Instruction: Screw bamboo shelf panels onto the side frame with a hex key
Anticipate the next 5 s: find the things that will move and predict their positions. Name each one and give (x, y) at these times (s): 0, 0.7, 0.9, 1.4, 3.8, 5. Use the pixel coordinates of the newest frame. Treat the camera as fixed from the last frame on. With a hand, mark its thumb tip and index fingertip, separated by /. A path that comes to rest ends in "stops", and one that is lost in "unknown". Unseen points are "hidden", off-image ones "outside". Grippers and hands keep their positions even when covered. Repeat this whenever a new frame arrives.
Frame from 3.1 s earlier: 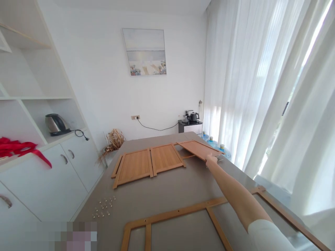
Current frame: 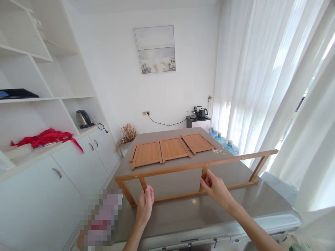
bamboo ladder-like side frame: (202, 180) (204, 180) (206, 189) (204, 192) (203, 196) (208, 195)
bamboo shelf panel: (174, 149) (174, 149) (174, 149) (174, 149) (183, 155) (192, 163)
left hand: (149, 189)/(153, 195) (147, 194)/(149, 207) (144, 201)/(146, 214) (143, 205)/(144, 219) (141, 210)/(145, 221) (142, 209)/(146, 221)
right hand: (202, 180)/(209, 185) (200, 184)/(207, 192) (201, 192)/(207, 200) (211, 206)/(215, 211) (195, 154)/(205, 157) (200, 165)/(211, 172)

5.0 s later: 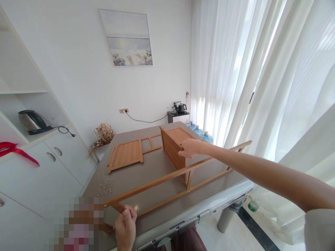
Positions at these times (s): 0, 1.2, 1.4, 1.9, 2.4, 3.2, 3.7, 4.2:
bamboo shelf panel: (174, 153) (174, 152) (174, 152) (174, 153) (173, 153) (174, 151) (175, 151) (175, 143)
left hand: (126, 210)/(132, 221) (127, 208)/(133, 219) (127, 207)/(134, 219) (127, 207)/(134, 219) (127, 207)/(134, 218) (127, 202)/(133, 214) (162, 181)/(160, 175) (188, 165)/(183, 156)
right hand: (181, 155)/(191, 159) (176, 154)/(186, 157) (179, 155)/(187, 156) (176, 152)/(188, 156) (181, 167)/(182, 158) (180, 168)/(184, 157) (180, 169)/(185, 158) (182, 149)/(190, 158)

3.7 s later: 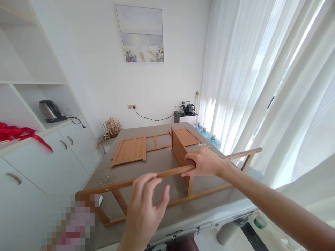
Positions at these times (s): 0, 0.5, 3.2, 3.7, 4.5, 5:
bamboo ladder-like side frame: (191, 185) (191, 185) (192, 184) (197, 185) stops
bamboo shelf panel: (180, 155) (180, 147) (182, 154) (186, 148) stops
left hand: (163, 187)/(161, 181) (192, 173)/(188, 161) (169, 155)/(164, 149) (197, 177)/(207, 176) (196, 175)/(205, 173) (199, 170)/(198, 167)
right hand: (183, 175)/(190, 163) (188, 154)/(195, 165) stops

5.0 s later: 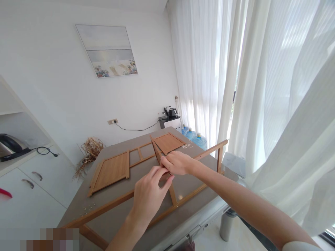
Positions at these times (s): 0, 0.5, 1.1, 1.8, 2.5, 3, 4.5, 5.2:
bamboo ladder-like side frame: (172, 192) (171, 192) (167, 191) (165, 195) (166, 197) (167, 199) (164, 192) (165, 193)
bamboo shelf panel: (158, 154) (159, 155) (154, 158) (150, 156) (152, 161) stops
metal hex key: hidden hidden hidden hidden (188, 178) (178, 182) (172, 176) (173, 179)
left hand: (170, 176)/(169, 173) (169, 175)/(168, 176) (168, 174)/(165, 179) (168, 177)/(167, 173) (169, 178)/(168, 168) stops
right hand: (162, 162)/(167, 168) (162, 162)/(169, 168) (161, 159)/(167, 171) (157, 162)/(168, 173) (189, 179)/(185, 175) (181, 185)/(180, 186) (176, 181)/(172, 179) (172, 179)/(173, 181)

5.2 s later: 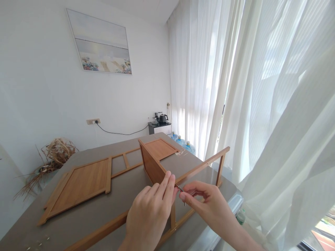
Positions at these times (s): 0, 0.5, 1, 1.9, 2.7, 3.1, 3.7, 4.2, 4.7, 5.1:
right hand: (181, 193)/(181, 196) (182, 199)/(180, 202) (190, 192)/(183, 189) (190, 192)/(183, 189) (186, 197)/(185, 203) (190, 192)/(183, 189) stops

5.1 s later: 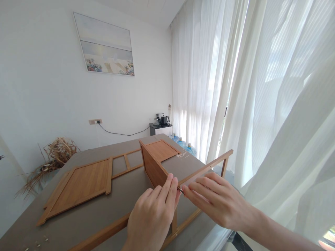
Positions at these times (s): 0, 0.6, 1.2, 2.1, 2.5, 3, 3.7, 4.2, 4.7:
right hand: (195, 197)/(185, 192) (194, 199)/(188, 194) (190, 195)/(189, 195) (194, 203)/(186, 202) (193, 199)/(185, 199) (197, 197)/(188, 198) (201, 192)/(191, 196) (192, 202)/(189, 207) (187, 206)/(187, 212)

